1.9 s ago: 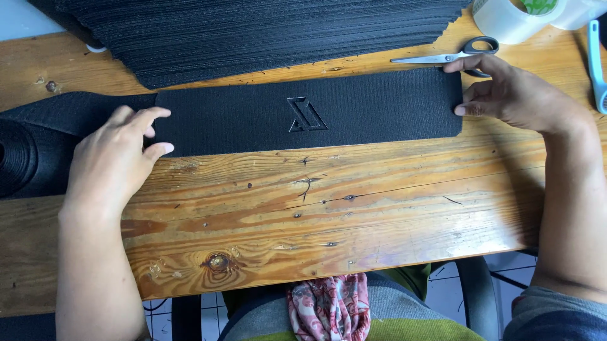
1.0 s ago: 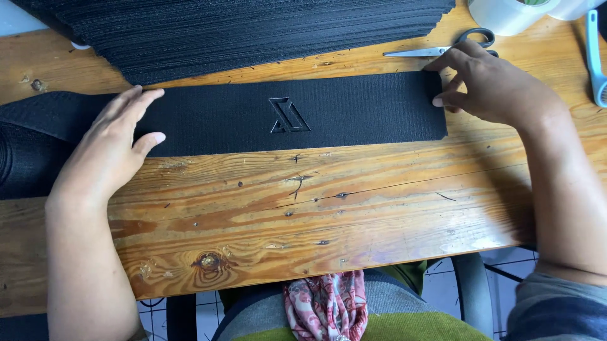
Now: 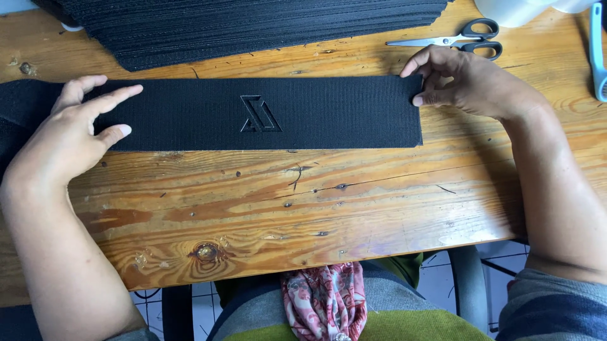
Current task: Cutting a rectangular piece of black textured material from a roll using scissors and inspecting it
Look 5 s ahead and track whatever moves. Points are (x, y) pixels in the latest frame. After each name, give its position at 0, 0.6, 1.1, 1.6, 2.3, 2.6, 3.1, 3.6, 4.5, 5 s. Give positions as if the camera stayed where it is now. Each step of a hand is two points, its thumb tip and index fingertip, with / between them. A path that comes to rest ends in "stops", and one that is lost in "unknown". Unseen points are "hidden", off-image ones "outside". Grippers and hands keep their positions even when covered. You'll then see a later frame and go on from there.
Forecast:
right hand: (417, 105)/(406, 78) (421, 93)/(412, 77) (421, 94)/(415, 81) (421, 93)/(416, 84) (420, 93)/(416, 84) (421, 94)/(415, 84) (423, 94)/(415, 84) (422, 96)/(414, 84) (417, 96)/(412, 83) (421, 97)/(409, 93)

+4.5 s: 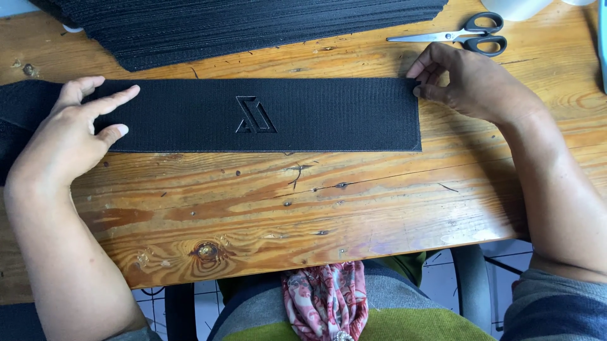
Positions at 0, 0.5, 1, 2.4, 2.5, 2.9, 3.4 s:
black rectangular piece with logo cutout: (258, 115) (258, 114) (269, 113) (328, 122) (325, 122) (327, 121) (321, 122)
left hand: (121, 130)/(133, 90) (120, 130)/(133, 91) (137, 131)/(148, 89) (210, 154)/(170, 98) (207, 155)/(170, 94) (186, 189)/(141, 87) (183, 191)/(149, 93)
right hand: (419, 92)/(413, 79) (422, 93)/(410, 89) (438, 82)/(430, 76) (226, 149)/(184, 122) (221, 152)/(187, 123) (228, 152)/(184, 123) (209, 169)/(181, 123)

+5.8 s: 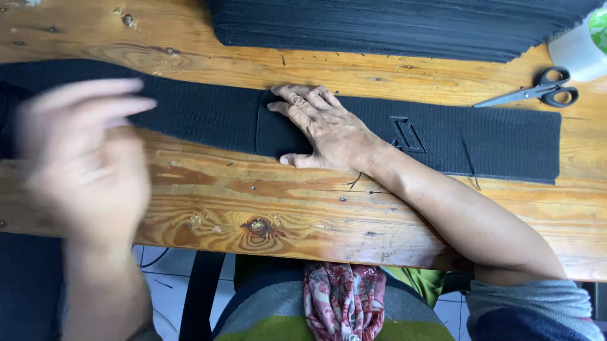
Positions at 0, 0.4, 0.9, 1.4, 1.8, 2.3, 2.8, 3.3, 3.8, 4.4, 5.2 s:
black rectangular piece with logo cutout: (408, 135) (408, 135) (406, 135) (407, 134) (407, 131) (406, 132) (406, 134) (385, 137) (373, 129) stops
roll of black textured material: (11, 114) (11, 114) (71, 116) (73, 112) (78, 111) (77, 110) (154, 99) (169, 95) (169, 92) stops
left hand: (155, 111)/(189, 91) (246, 100)/(252, 87) (250, 90)/(250, 91) (233, 94)/(241, 87) (230, 89)/(237, 87) (265, 96)/(254, 95) (264, 97)/(254, 94) (246, 95)/(236, 93) (234, 90)/(226, 86) stops
right hand: (282, 164)/(271, 106) (281, 164)/(268, 108) (279, 163)/(267, 107) (280, 162)/(268, 108) (280, 162)/(267, 107) (281, 163)/(268, 107) (286, 153)/(282, 99) (403, 159)/(401, 114) (512, 135)/(511, 101) (523, 140)/(514, 110) (526, 137)/(523, 106)

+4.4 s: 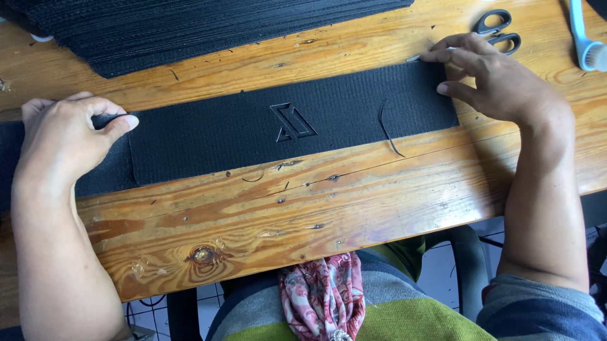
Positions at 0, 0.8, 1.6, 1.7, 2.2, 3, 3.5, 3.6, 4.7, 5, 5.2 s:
black rectangular piece with logo cutout: (293, 122) (293, 120) (282, 121) (281, 120) (282, 120) (284, 118) (348, 113) (369, 112) (405, 110) (404, 108) (399, 109)
roll of black textured material: (9, 161) (9, 161) (2, 159) (1, 159) outside (1, 168) (1, 185) outside outside outside outside
black-handled scissors: (482, 37) (482, 37) (482, 37) (482, 37) (480, 33) (466, 22) stops
left hand: (134, 121)/(125, 121) (135, 121)/(124, 122) (124, 121)/(112, 124) (124, 121)/(112, 124) (123, 122)/(113, 123) (125, 122)/(114, 123) (192, 115)/(181, 116) (214, 113)/(203, 113) (247, 113)/(238, 112) stops
right hand: (444, 88)/(426, 59) (447, 83)/(436, 51) (435, 82)/(425, 54) (435, 81)/(429, 54) (433, 83)/(444, 57) (435, 76)/(424, 55) (495, 75)/(489, 50) (517, 74)/(506, 51) (542, 73)/(537, 49) (554, 75)/(535, 50) (552, 55)/(542, 31)

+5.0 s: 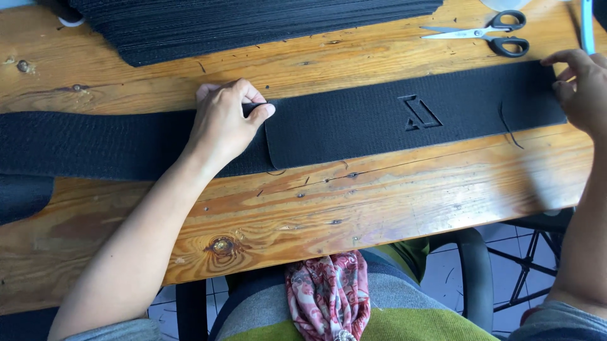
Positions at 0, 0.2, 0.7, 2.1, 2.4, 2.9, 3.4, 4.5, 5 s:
roll of black textured material: (33, 170) (28, 173) (3, 183) outside outside outside outside (12, 191) (20, 189)
black-handled scissors: (484, 32) (484, 32) (476, 31) (326, 104) (330, 101) stops
left hand: (271, 108)/(260, 105) (271, 108)/(259, 105) (269, 109)/(256, 106) (274, 109)/(260, 107) (282, 115)/(268, 120) (277, 154)/(261, 96) (266, 112)/(261, 104) (283, 110)/(273, 104) (284, 109)/(273, 104)
right hand: (562, 88)/(544, 63) (560, 69)/(552, 46) (508, 30)/(504, 15) (317, 133)/(320, 123) (322, 132)/(325, 120) (322, 129)/(332, 121) (319, 127)/(327, 121) (321, 126)/(328, 116) (323, 126)/(328, 113)

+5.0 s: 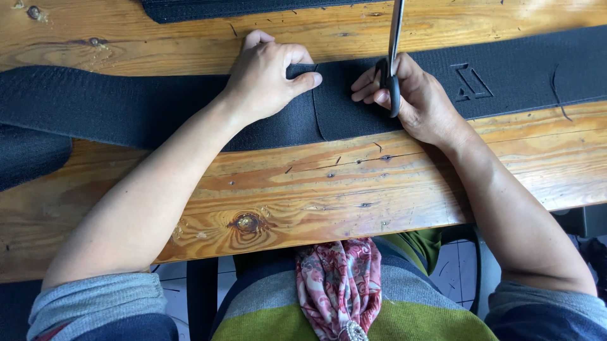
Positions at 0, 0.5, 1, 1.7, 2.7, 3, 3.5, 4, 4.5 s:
black rectangular piece with logo cutout: (470, 82) (465, 85) (450, 84) (412, 99) (376, 97) (371, 89) stops
roll of black textured material: (36, 140) (36, 139) (29, 136) (56, 106) (68, 82) stops
black-handled scissors: (392, 62) (377, 74) (392, 45) (465, 18) stops
left hand: (322, 78)/(309, 73) (321, 75)/(311, 70) (301, 76)/(294, 70) (249, 81)/(244, 75) (205, 73)/(198, 60) (200, 70)/(193, 58) stops
right hand: (373, 95)/(376, 83) (359, 115)/(359, 109) (411, 68)/(410, 44) (508, 25)/(499, 26) (536, 59)/(545, 59) (530, 54)/(541, 29) (528, 57)/(539, 29) (540, 59)/(551, 24) (536, 61)/(551, 34)

